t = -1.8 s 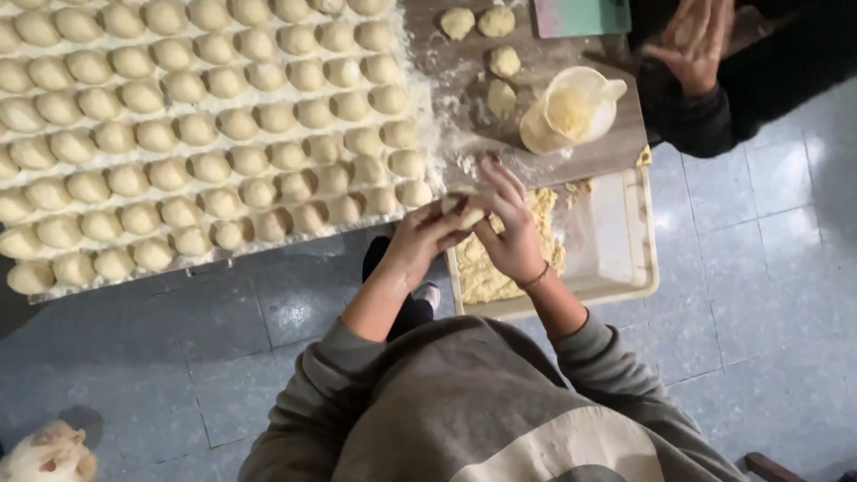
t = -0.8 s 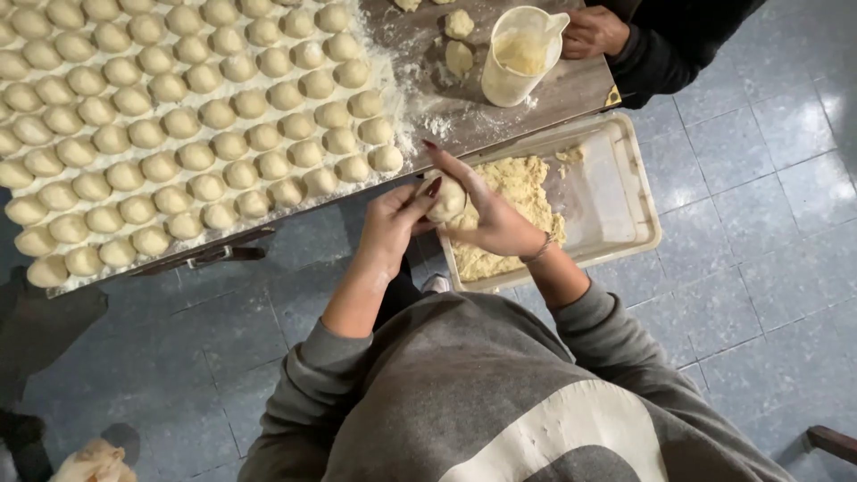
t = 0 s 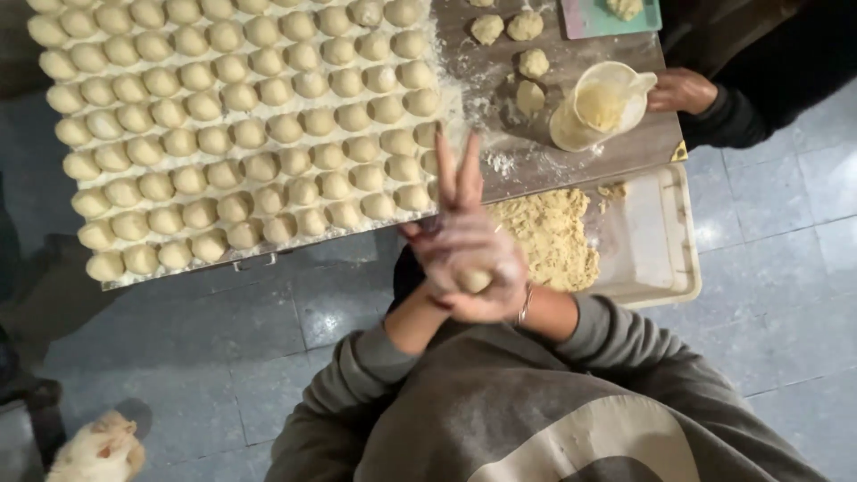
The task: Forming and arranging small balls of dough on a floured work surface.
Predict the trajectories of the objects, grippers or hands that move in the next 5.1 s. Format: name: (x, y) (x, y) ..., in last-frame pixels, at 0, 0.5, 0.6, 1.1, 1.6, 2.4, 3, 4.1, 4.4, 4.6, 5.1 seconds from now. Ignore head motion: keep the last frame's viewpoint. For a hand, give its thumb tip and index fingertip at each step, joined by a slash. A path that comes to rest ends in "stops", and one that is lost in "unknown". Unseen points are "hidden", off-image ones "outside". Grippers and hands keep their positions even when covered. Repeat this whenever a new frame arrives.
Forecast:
dough ball: (473, 276) (365, 77) (339, 97) outside outside outside hidden hidden hidden hidden hidden
dough ball: outside outside outside outside outside outside (470, 146) (423, 209) (389, 221) (383, 235) (380, 245)
left hand: (375, 227)/(436, 139) (288, 127)/(353, 60) (293, 112)/(338, 53) outside (201, 61)/(218, 62) (266, 51)/(282, 46) (460, 117)/(470, 118) (400, 199)/(416, 202) (370, 224)/(382, 227) (360, 233)/(370, 236) (347, 239)/(357, 230)
right hand: (443, 295)/(449, 261) (402, 151)/(391, 127) (363, 144)/(359, 121) (313, 20)/outside outside outside (476, 129)/(474, 94) (432, 222)/(418, 191) (388, 243)/(374, 206) (371, 257)/(353, 221) (360, 259)/(341, 224)

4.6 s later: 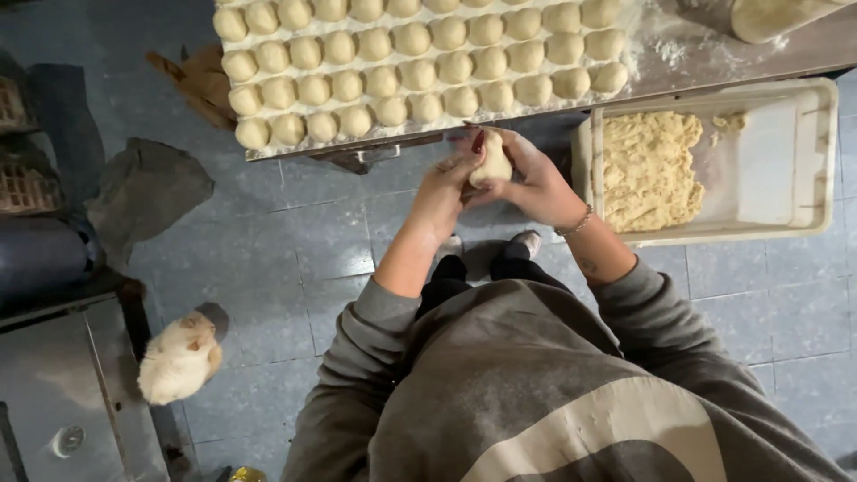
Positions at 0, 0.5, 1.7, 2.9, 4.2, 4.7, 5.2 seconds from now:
dough ball: (489, 159) (486, 170) (651, 151) (595, 81) hidden hidden outside
dough ball: outside outside outside outside (629, 44) (663, 87) (732, 147)
left hand: (474, 156)/(482, 159) (459, 160)/(466, 151) (571, 57)/(662, 48) (550, 44)/(597, 56) (610, 13)/(616, 29) (653, 65)/(656, 79) (714, 133)/(711, 146)
right hand: (492, 183)/(478, 142) (484, 184)/(467, 144) (635, 136)/(670, 85) (576, 104)/(582, 74) (639, 58)/(665, 23) (684, 94)/(677, 66) (753, 169)/(739, 134)

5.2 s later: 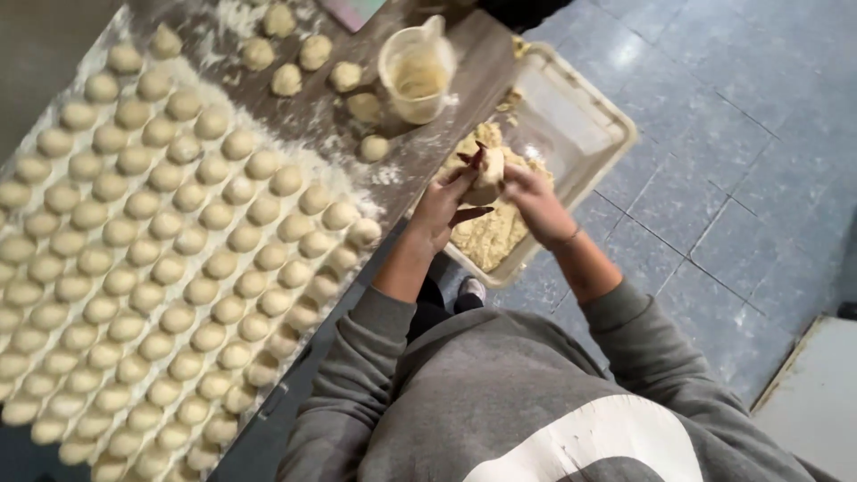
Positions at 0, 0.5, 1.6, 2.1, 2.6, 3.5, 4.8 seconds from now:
dough ball: (485, 174) (489, 166) (452, 199) (460, 182) (480, 214) (405, 210) (318, 84)
left hand: (470, 168)/(480, 169) (464, 155)/(474, 154) (444, 205)/(459, 197) (451, 182)/(455, 179) (388, 245)/(401, 156) (316, 230)/(350, 170) (158, 39)/(154, 40)
right hand: (504, 188)/(476, 168) (499, 177)/(492, 132) (461, 219)/(438, 195) (466, 216)/(436, 162) (464, 226)/(447, 198) (377, 230)/(360, 201) (391, 185)/(383, 157)

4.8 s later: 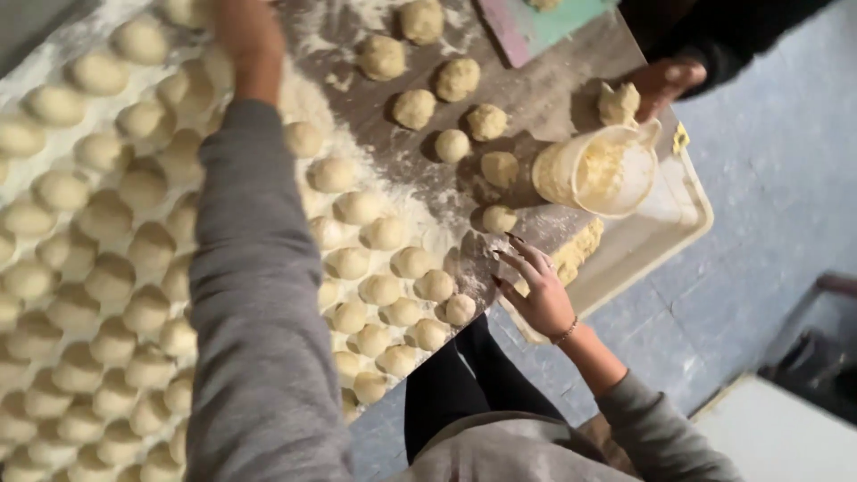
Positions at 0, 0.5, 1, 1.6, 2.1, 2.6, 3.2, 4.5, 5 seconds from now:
plastic measuring jug: (599, 171) (599, 171) (599, 171) (619, 276) outside outside hidden hidden outside
left hand: outside (500, 131)/(504, 107) (401, 196)/(397, 164) (533, 255)/(531, 253) outside outside (623, 432)/(621, 417) (592, 429)/(589, 414) (592, 474)/(580, 459)
right hand: (498, 282)/(500, 253) (501, 321)/(500, 294) (563, 406)/(571, 384) outside outside outside (676, 459)/(675, 463) outside outside

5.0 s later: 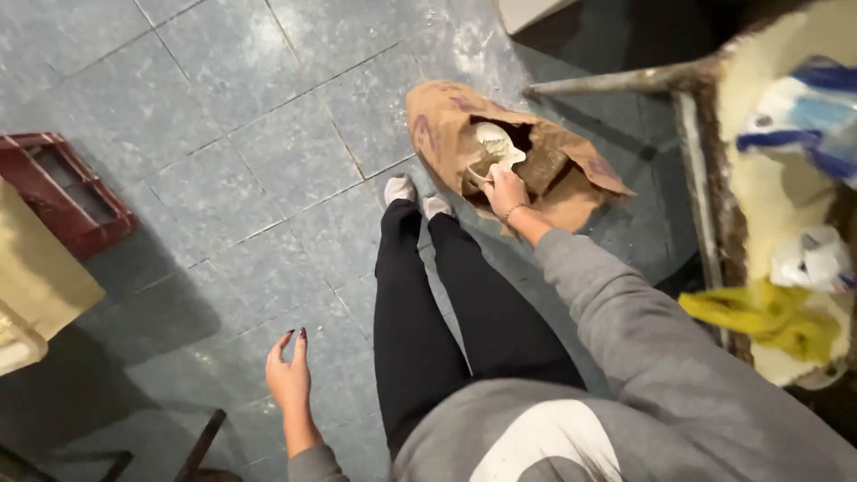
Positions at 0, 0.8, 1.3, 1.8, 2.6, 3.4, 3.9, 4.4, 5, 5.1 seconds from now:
plastic measuring jug: (493, 150) (373, 74) outside hidden outside outside stops
left hand: (299, 331)/(287, 330) (294, 369)/(300, 372) (231, 441)/(248, 435) outside outside outside outside outside outside outside
right hand: (479, 182)/(489, 178) (402, 90)/(428, 83) outside outside outside outside outside unknown

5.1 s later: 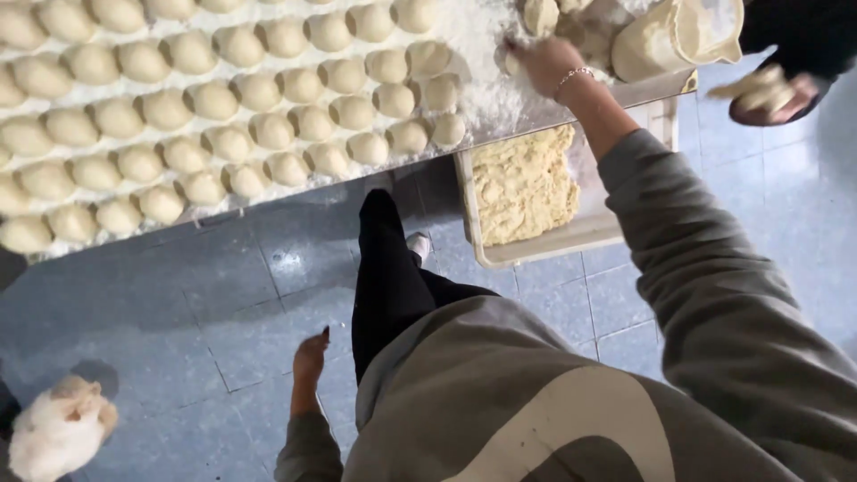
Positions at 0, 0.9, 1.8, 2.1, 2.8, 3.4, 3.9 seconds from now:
dough ball: hidden hidden hidden hidden (498, 143) (514, 126) (514, 126)
dough ball: (516, 62) (524, 95) (513, 170) (503, 181) stops
dough ball: (540, 15) (540, 15) (540, 15) (540, 15) (540, 15) (540, 15) (531, 74)
left hand: (326, 322)/(329, 326) (338, 355)/(337, 355) (319, 287)/(319, 291) (293, 301)/(295, 296) (295, 305)/(297, 305) (298, 311)/(300, 316) (347, 172)/(359, 166)
right hand: (528, 54)/(508, 37) (515, 101)/(528, 70) (505, 183)/(520, 142) unknown

